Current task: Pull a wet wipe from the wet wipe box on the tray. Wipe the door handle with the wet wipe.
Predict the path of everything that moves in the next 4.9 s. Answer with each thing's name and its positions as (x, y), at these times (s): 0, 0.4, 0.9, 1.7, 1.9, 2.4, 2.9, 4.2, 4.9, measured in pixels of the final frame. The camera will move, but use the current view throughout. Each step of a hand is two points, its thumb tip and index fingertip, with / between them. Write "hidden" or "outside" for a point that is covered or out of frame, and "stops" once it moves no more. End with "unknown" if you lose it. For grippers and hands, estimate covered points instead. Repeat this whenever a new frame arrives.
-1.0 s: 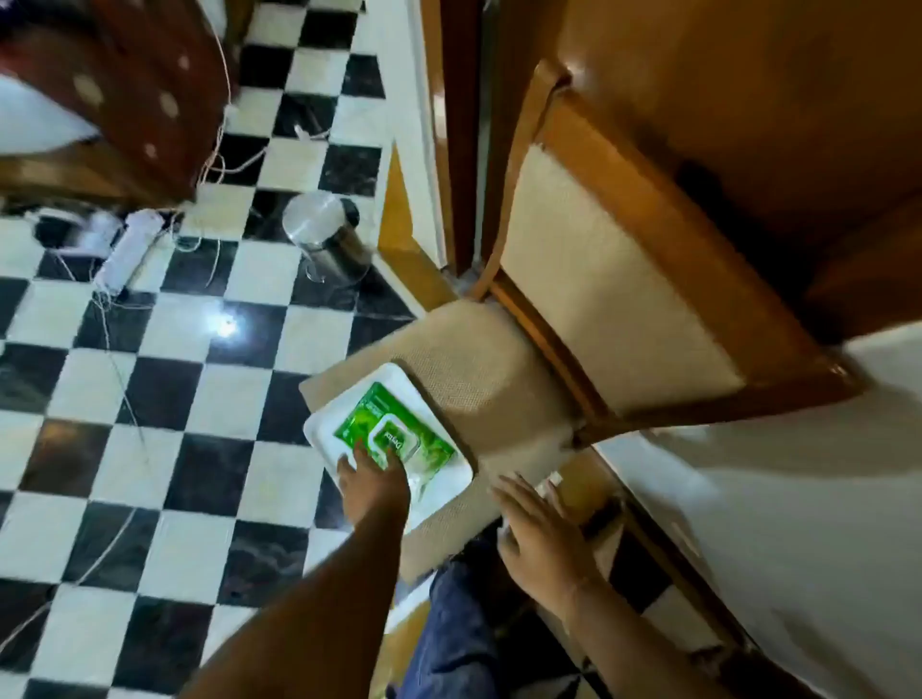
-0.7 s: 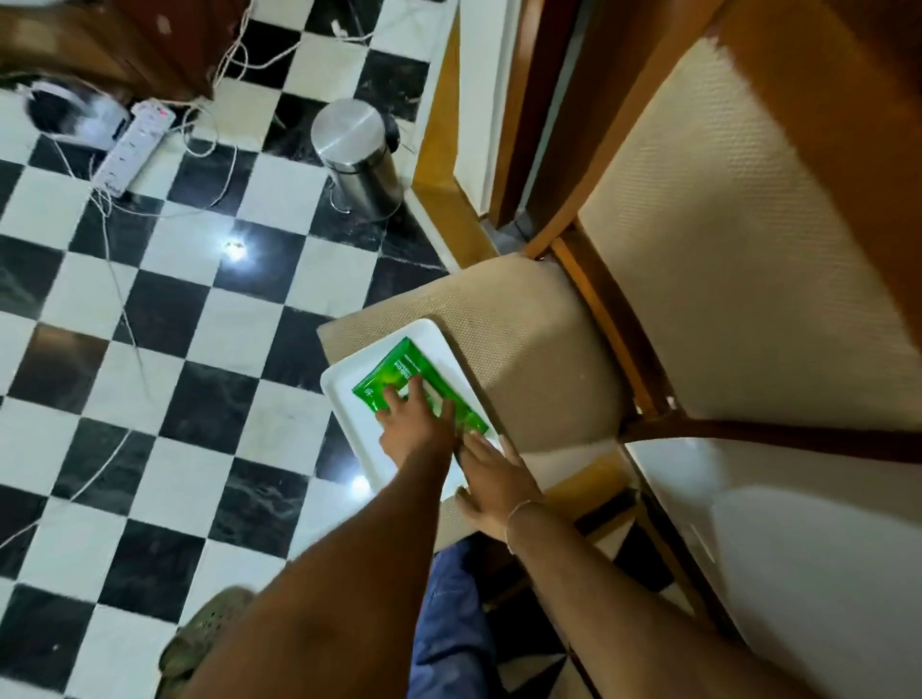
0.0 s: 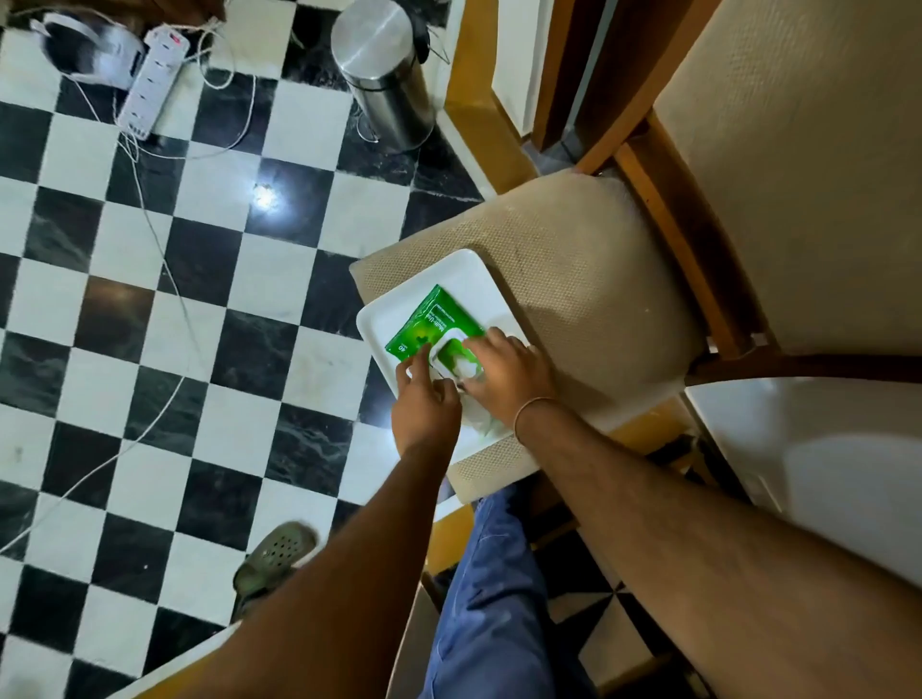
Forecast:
left hand: (442, 379)/(427, 345) (452, 368)/(427, 328) (538, 374)/(527, 329) unknown
right hand: (466, 378)/(469, 350) (490, 353)/(488, 359) (819, 486)/(830, 490) unknown

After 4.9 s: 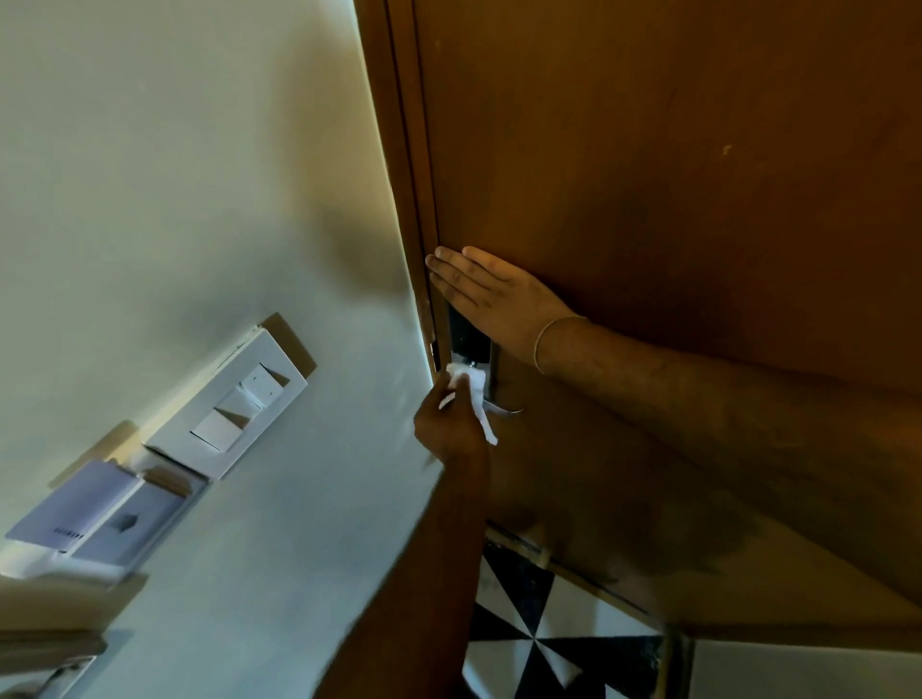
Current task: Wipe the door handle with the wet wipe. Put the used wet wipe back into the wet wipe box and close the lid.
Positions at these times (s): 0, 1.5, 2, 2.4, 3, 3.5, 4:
white wet wipe: (473, 395) (535, 458) (448, 532) outside outside outside outside
left hand: (466, 378)/(462, 379) (530, 454)/(520, 444) (451, 552)/(448, 538) outside outside outside outside
right hand: (489, 304)/(431, 273) (465, 350)/(454, 292) (445, 530)/(434, 528) outside outside outside outside

